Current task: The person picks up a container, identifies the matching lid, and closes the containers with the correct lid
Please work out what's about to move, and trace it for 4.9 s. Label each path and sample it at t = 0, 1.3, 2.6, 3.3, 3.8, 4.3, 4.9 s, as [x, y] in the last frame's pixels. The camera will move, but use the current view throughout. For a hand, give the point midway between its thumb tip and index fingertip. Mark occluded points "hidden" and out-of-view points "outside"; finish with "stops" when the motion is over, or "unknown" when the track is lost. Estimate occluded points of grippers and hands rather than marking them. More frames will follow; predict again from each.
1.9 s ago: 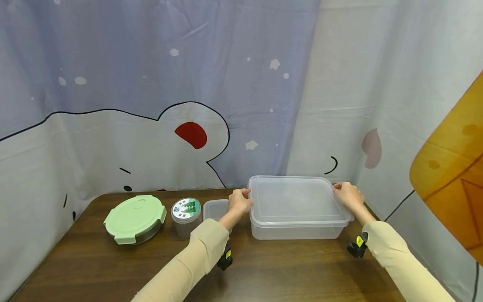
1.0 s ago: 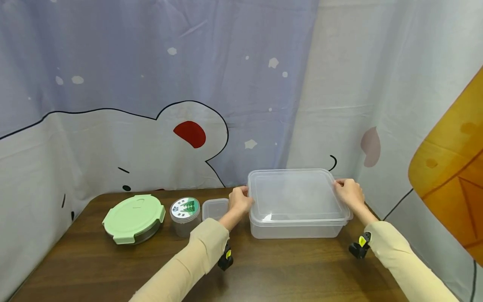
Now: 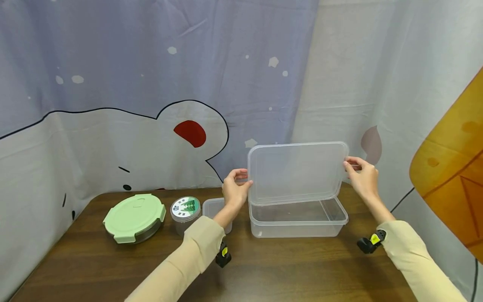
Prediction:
large clear rectangular lid: [297, 173] [295, 180] [294, 196] [294, 197] stops
left hand: [250, 175] [247, 176] [250, 189] [251, 192] [252, 194] stops
right hand: [342, 160] [344, 182] [337, 198] [336, 202] [338, 202] stops

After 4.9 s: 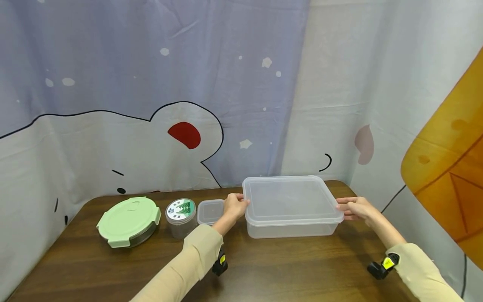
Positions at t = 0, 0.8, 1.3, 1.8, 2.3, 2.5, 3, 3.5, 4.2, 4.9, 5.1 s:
left hand: [247, 197] [246, 200] [251, 191] [260, 183] stops
right hand: [334, 204] [337, 206] [332, 193] [310, 181] [307, 184] [307, 184] [308, 185] [308, 185] [308, 185] [313, 198] [312, 200]

